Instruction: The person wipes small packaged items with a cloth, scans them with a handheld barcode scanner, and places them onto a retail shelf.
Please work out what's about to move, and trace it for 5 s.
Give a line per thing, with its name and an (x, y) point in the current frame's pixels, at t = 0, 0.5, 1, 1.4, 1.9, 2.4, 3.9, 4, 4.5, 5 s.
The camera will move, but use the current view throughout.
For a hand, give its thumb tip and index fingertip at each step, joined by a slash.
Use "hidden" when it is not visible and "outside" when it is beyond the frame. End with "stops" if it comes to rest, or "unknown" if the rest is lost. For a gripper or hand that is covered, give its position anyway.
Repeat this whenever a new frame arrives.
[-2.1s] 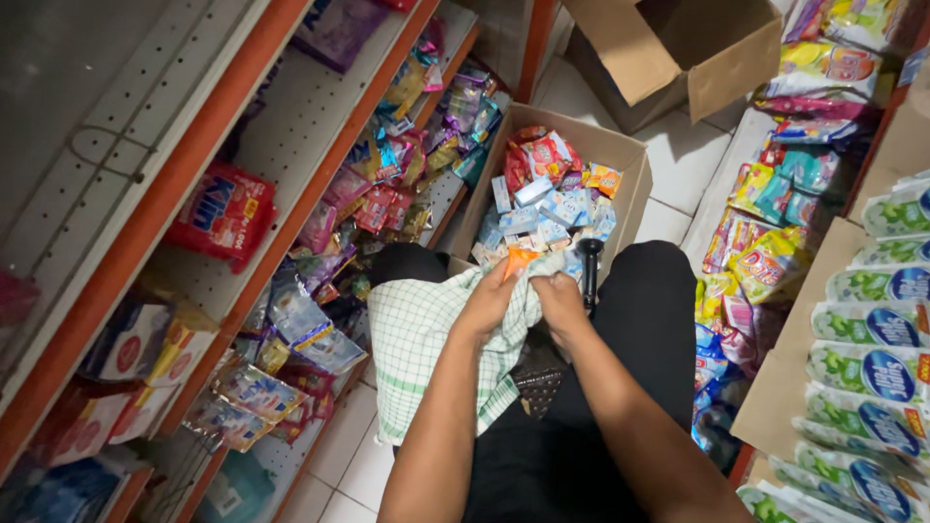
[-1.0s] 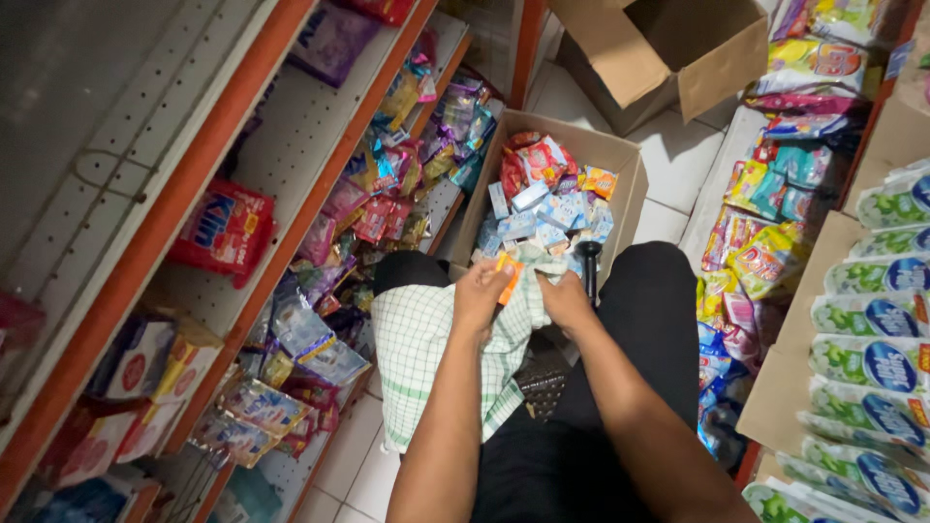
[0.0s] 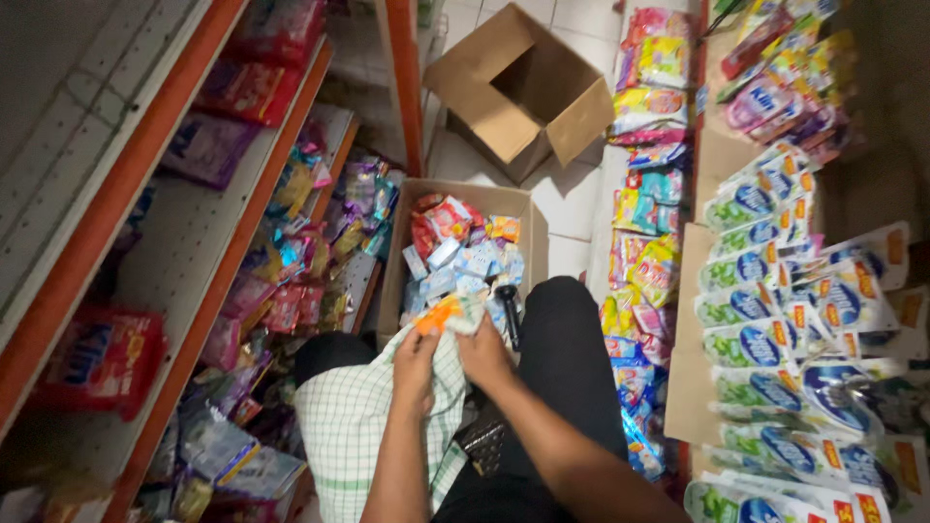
orange Jelita soap packet: (439, 314) (424, 329) (426, 330) (419, 329) (400, 337) (426, 341) (435, 339) stops
white and green checked cloth: (378, 414) (378, 407) (382, 412) (377, 414) (383, 434) (385, 439) (390, 440) stops
left hand: (436, 333)/(440, 324) (421, 327)/(436, 318) (412, 332)/(442, 320) (407, 330)/(436, 319) (407, 335)/(418, 324) (407, 334)/(419, 328) (423, 339)/(436, 335) (428, 339)/(441, 335) (425, 338)/(436, 332) (434, 338)/(448, 343)
right hand: (459, 327)/(462, 309) (434, 367)/(433, 320) (438, 371)/(430, 327) (432, 377)/(433, 325) (434, 385)/(418, 349) (440, 372)/(436, 354) (452, 350)/(448, 338) (456, 349)/(453, 341) (455, 350)/(451, 336) (466, 336)/(461, 339)

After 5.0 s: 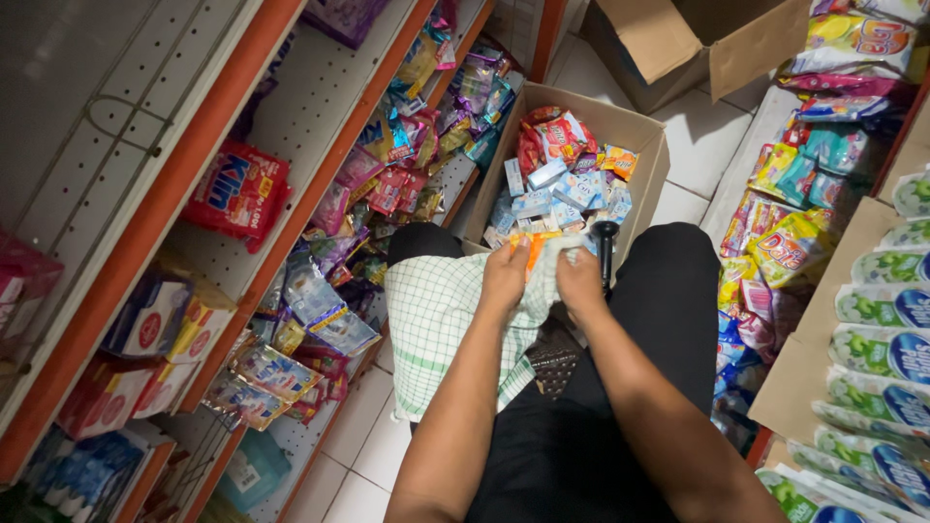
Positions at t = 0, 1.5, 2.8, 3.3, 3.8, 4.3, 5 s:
orange Jelita soap packet: (533, 245) (534, 234) (529, 259) (536, 256) (534, 266) (544, 265) (546, 257)
left hand: (528, 240)/(538, 249) (526, 243)/(520, 224) (542, 269)/(539, 241) (545, 270)/(546, 249) (543, 280)/(545, 258) (546, 280)/(550, 273) (544, 276)/(548, 263)
right hand: (557, 250)/(550, 250) (582, 235)/(574, 231) (552, 257)/(553, 244) (555, 265)/(557, 246) (550, 269)/(551, 257) (568, 252)/(567, 242) (577, 244)/(576, 239)

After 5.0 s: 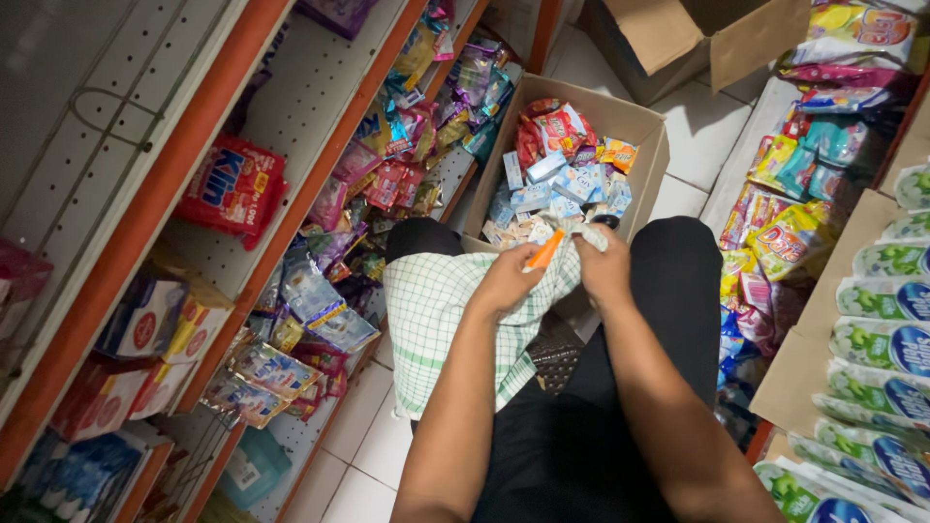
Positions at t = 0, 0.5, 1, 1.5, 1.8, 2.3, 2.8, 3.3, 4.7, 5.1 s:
orange Jelita soap packet: (545, 251) (538, 252) (520, 233) (493, 232) (499, 222) (498, 229) (510, 230) (515, 232) (499, 233) (496, 231)
left hand: (543, 271)/(547, 257) (547, 276)/(549, 244) (536, 256)/(532, 228) (493, 228)/(514, 229) (477, 224)/(504, 226) (471, 224)/(500, 216) (506, 235)/(514, 223) (504, 234)/(510, 235) (480, 228)/(492, 216) (478, 227)/(494, 219)
right hand: (575, 238)/(574, 232) (565, 247)/(563, 233) (587, 228)/(579, 222) (496, 288)/(499, 244) (497, 289)/(495, 253) (504, 271)/(523, 225) (534, 251)/(549, 227) (543, 252)/(547, 246) (573, 240)/(565, 243) (512, 279)/(521, 236)

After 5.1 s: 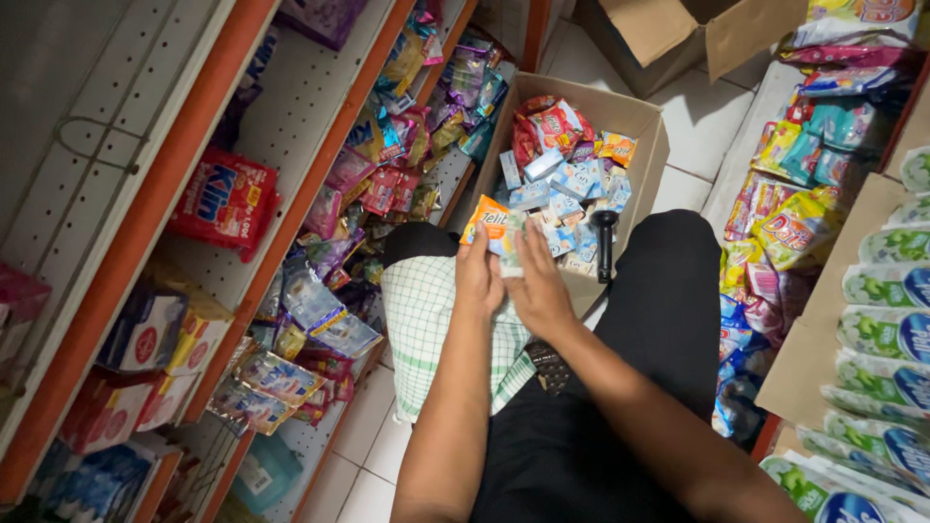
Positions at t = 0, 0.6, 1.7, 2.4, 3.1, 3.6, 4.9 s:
orange Jelita soap packet: (494, 228) hidden (499, 245) (525, 254) (524, 263) (521, 257) (497, 277)
white and green checked cloth: (443, 323) (438, 324) (451, 326) (432, 354) stops
black handheld barcode scanner: (604, 240) (604, 240) (604, 240) (605, 228) (590, 252) (577, 245) (573, 230)
left hand: (476, 225)/(492, 216) (490, 230)/(514, 231) (487, 224)/(498, 221) (512, 227)/(523, 231) (516, 229)/(527, 249) (506, 226)/(519, 239) (447, 241)/(488, 248)
right hand: (512, 275)/(519, 232) (494, 284)/(507, 230) (554, 299)/(549, 261) (593, 250)/(614, 244) (595, 289)/(587, 274) (587, 280)/(586, 252) (518, 261)/(503, 258)

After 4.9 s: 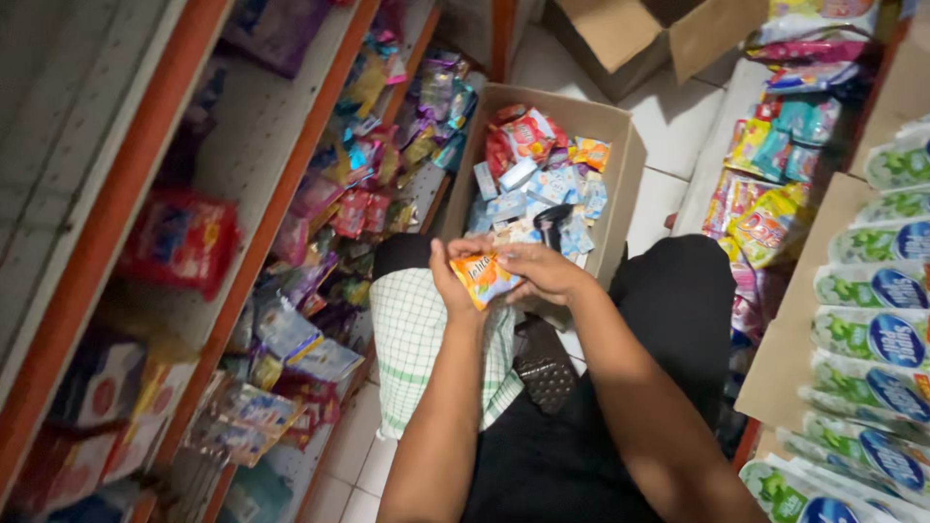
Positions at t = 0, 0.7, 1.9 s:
orange Jelita soap packet: (485, 276) (322, 394) hidden
left hand: (436, 246)/(475, 249) (294, 429)/(293, 412) unknown
right hand: (504, 259)/(490, 258) (348, 377)/(336, 352) unknown

